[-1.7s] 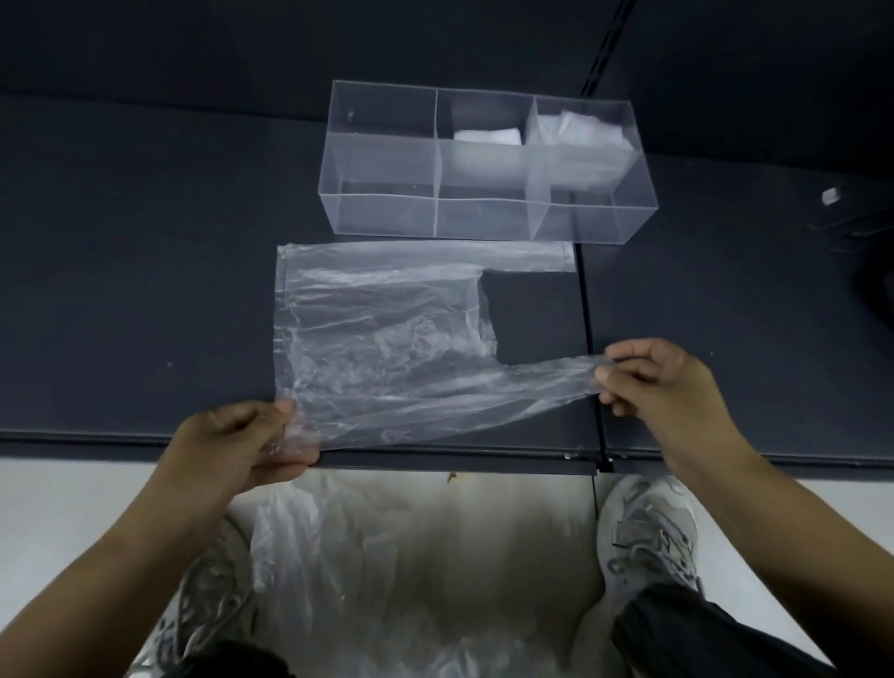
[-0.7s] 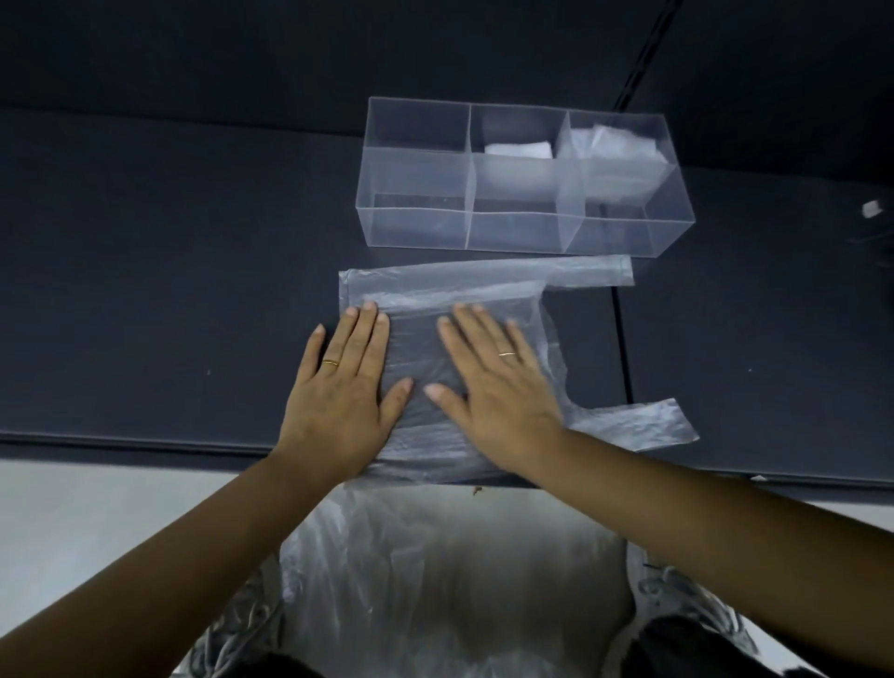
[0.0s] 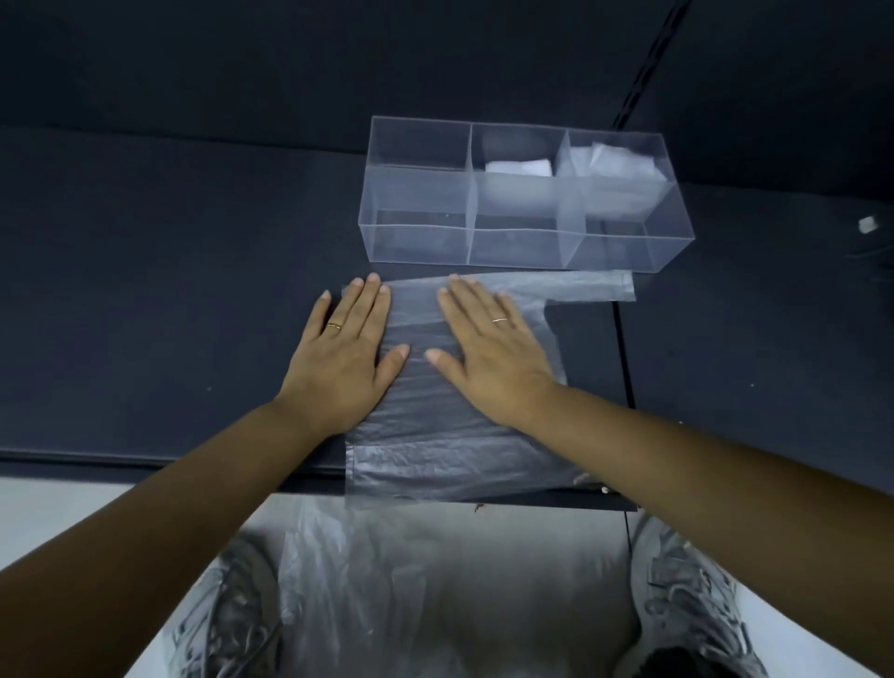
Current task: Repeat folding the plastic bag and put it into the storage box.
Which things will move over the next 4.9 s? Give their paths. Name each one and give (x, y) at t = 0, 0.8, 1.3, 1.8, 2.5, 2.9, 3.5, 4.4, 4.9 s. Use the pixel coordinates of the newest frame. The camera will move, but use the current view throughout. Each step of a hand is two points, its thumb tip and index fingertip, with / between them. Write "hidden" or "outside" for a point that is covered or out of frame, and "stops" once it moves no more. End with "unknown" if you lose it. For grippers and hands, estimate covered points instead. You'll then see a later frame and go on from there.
translucent plastic bag: (440, 384) (452, 387) (448, 392) (446, 361) (413, 365) (446, 367) (446, 361) (429, 352) (445, 349)
left hand: (403, 343)/(378, 282) (388, 499)/(414, 474) (305, 411)/(328, 404) (324, 323)/(317, 349) (409, 401)/(373, 336) (410, 408)/(371, 340) (454, 441)/(437, 361) (332, 357)/(341, 361) (422, 397)/(408, 342)
right hand: (431, 346)/(446, 285) (463, 521)/(453, 466) (642, 402)/(632, 411) (590, 307)/(610, 337) (413, 364)/(405, 311) (488, 367)/(500, 306) (530, 408)/(534, 406) (492, 343)/(493, 351) (486, 329)/(502, 347)

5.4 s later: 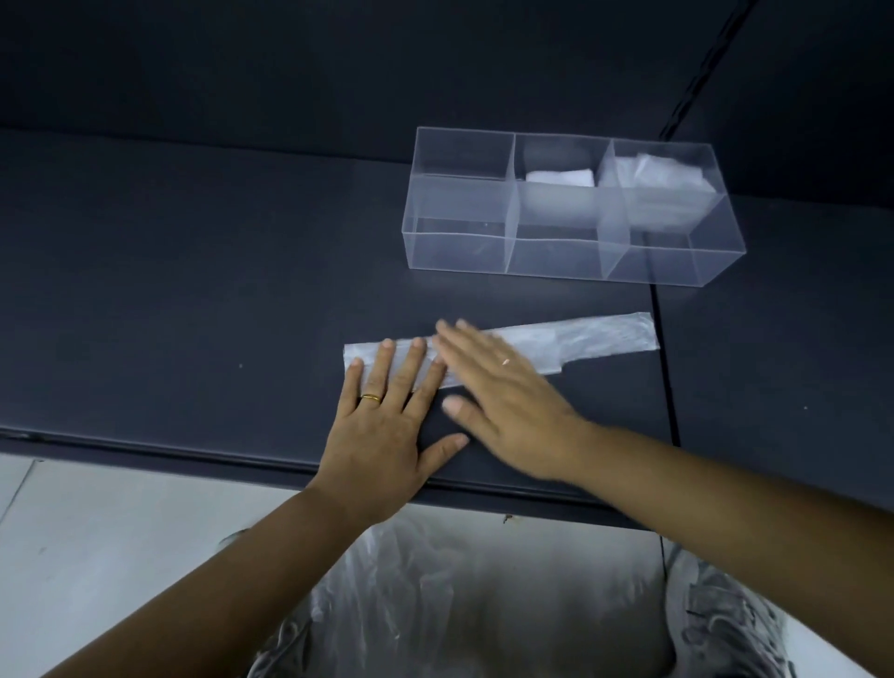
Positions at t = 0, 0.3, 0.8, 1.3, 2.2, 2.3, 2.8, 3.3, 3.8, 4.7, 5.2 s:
translucent plastic bag: (520, 345) (491, 355) (492, 354) (523, 378) (499, 371) (504, 371) (513, 381) (515, 364) (516, 353) (505, 348) (505, 360)
left hand: (460, 431)/(434, 363) (460, 431)/(434, 362) (451, 421)/(433, 357) (607, 520)/(592, 389) (451, 319)/(463, 330) (459, 314)/(467, 327) (463, 317)/(453, 308) (536, 432)/(538, 386) (508, 325)/(522, 338) (517, 373)/(494, 304) (524, 378)/(471, 302)
right hand: (445, 398)/(437, 335) (539, 390)/(545, 318) (614, 330)/(621, 332) (663, 497)/(654, 470) (556, 394)/(557, 384) (555, 394)/(559, 385) (561, 404)/(573, 394) (568, 382)/(570, 388) (534, 369)/(538, 361) (512, 366)/(528, 371) (524, 358)/(534, 343)

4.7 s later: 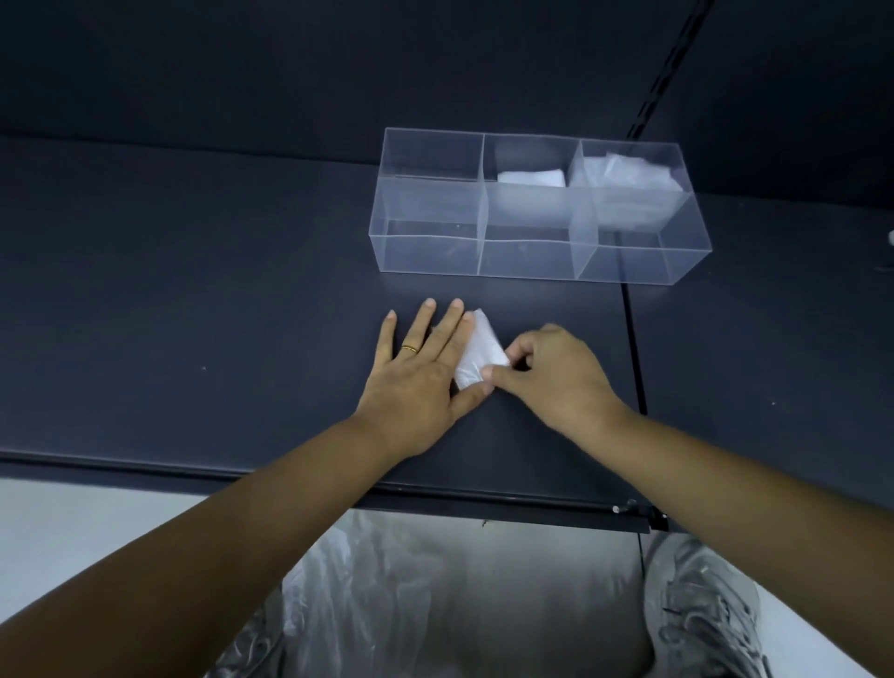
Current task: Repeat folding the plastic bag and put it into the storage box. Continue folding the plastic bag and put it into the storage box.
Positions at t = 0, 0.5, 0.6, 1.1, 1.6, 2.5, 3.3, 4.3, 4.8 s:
translucent plastic bag: (478, 351) (477, 362) (478, 369) (526, 248) (535, 178) stops
translucent plastic bag: (356, 598) (356, 598) (356, 598) (356, 598) (356, 598) (356, 598) outside (539, 413) (553, 424)
left hand: (487, 376)/(465, 306) (492, 381)/(442, 305) (497, 367)/(445, 288) (486, 245)/(480, 210) (476, 312)/(476, 233) (418, 419)/(401, 359) (374, 391)/(390, 372) (516, 352)/(473, 311) (453, 335)/(470, 335)
right hand: (484, 368)/(500, 373) (495, 360)/(504, 345) (495, 362)/(500, 345) (543, 236)/(544, 249) (557, 176)/(567, 172) (396, 590)/(403, 564) (444, 576)/(456, 557) (507, 334)/(493, 311) (568, 302)/(571, 307)

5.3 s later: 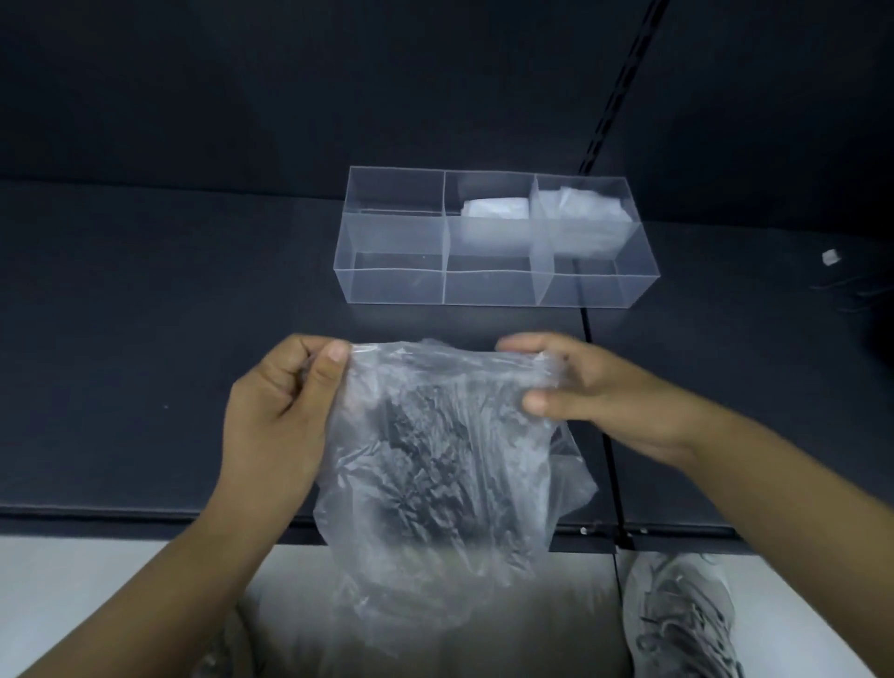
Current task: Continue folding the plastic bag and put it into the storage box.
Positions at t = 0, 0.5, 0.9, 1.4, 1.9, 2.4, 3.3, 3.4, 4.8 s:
translucent plastic bag: (444, 475) (475, 470) (437, 488) (409, 454) (400, 453) (473, 411) (476, 400) (470, 397) (479, 412)
left hand: (334, 345)/(355, 364) (359, 366)/(356, 369) (444, 331)/(449, 334) (314, 337)/(315, 348) (304, 332)/(313, 348) (290, 311)/(296, 325) (374, 487)/(383, 491) (351, 476)/(360, 478) (389, 397)/(372, 330)
right hand: (510, 415)/(495, 361) (515, 333)/(511, 351) (469, 362)/(474, 357) (599, 337)/(562, 360) (588, 358)/(591, 336) (629, 306)/(638, 297) (637, 436)/(628, 400) (668, 429)/(665, 400) (370, 385)/(391, 326)

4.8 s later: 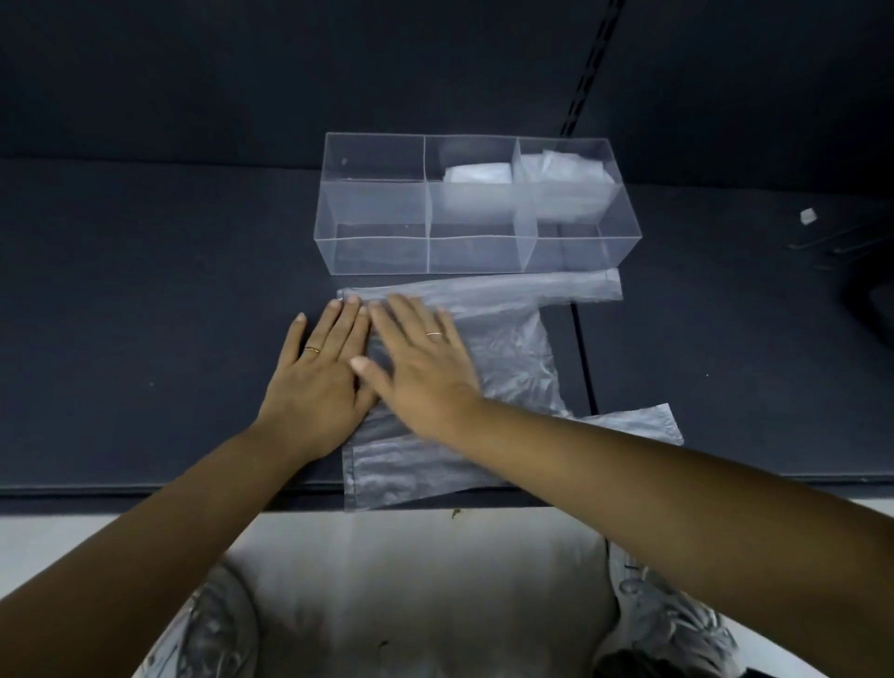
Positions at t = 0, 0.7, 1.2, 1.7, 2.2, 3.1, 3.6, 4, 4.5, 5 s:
translucent plastic bag: (468, 377) (452, 368) (457, 386) (427, 390) (412, 363) stops
left hand: (378, 366)/(358, 300) (412, 455)/(392, 395) (413, 512)/(396, 416) (380, 459)/(379, 464) (295, 336)/(302, 344) (384, 403)/(358, 335) (386, 410)/(345, 342) (394, 426)/(355, 337) (386, 409)/(384, 367) (361, 405)/(377, 387)
right hand: (358, 355)/(377, 296) (415, 435)/(421, 370) (596, 405)/(623, 347) (496, 463)/(490, 453) (591, 321)/(593, 340) (511, 304)/(512, 278) (440, 360)/(454, 300) (503, 395)/(505, 354) (509, 379)/(508, 385) (466, 369)/(459, 372)

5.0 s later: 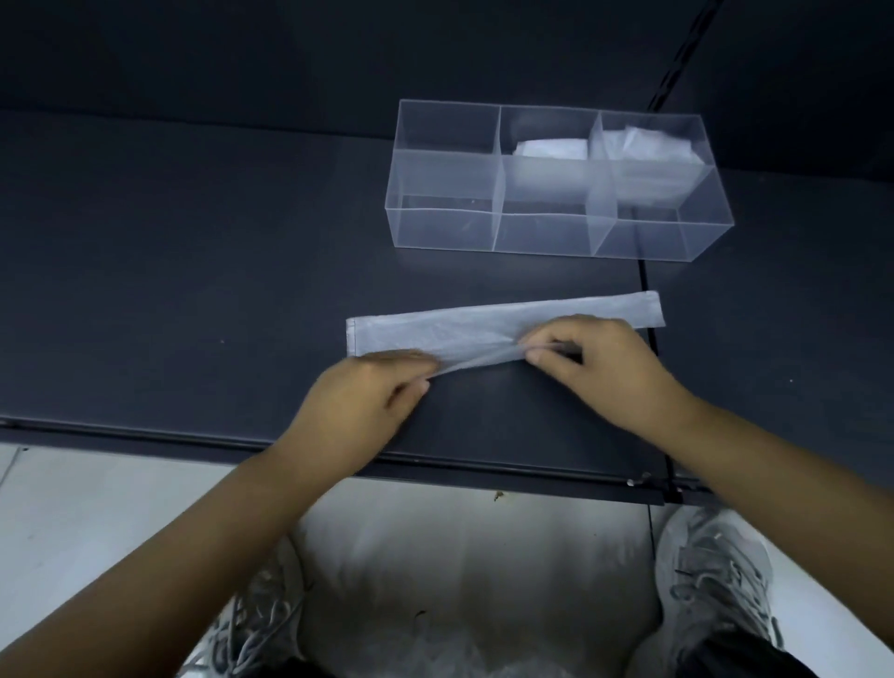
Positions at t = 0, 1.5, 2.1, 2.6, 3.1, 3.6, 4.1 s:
translucent plastic bag: (478, 335) (497, 330) (501, 336) (519, 389) (490, 357) (490, 393) (479, 378)
left hand: (421, 379)/(438, 363) (457, 402)/(427, 333) (449, 403)/(426, 338) (629, 531)/(613, 389) (508, 342)/(538, 341) (430, 321)/(437, 329) (532, 482)/(507, 393)
right hand: (529, 352)/(521, 355) (568, 367)/(577, 295) (637, 318)/(641, 325) (660, 472)/(650, 437) (533, 414)/(518, 379) (538, 416)/(551, 401) (536, 413)/(544, 404)

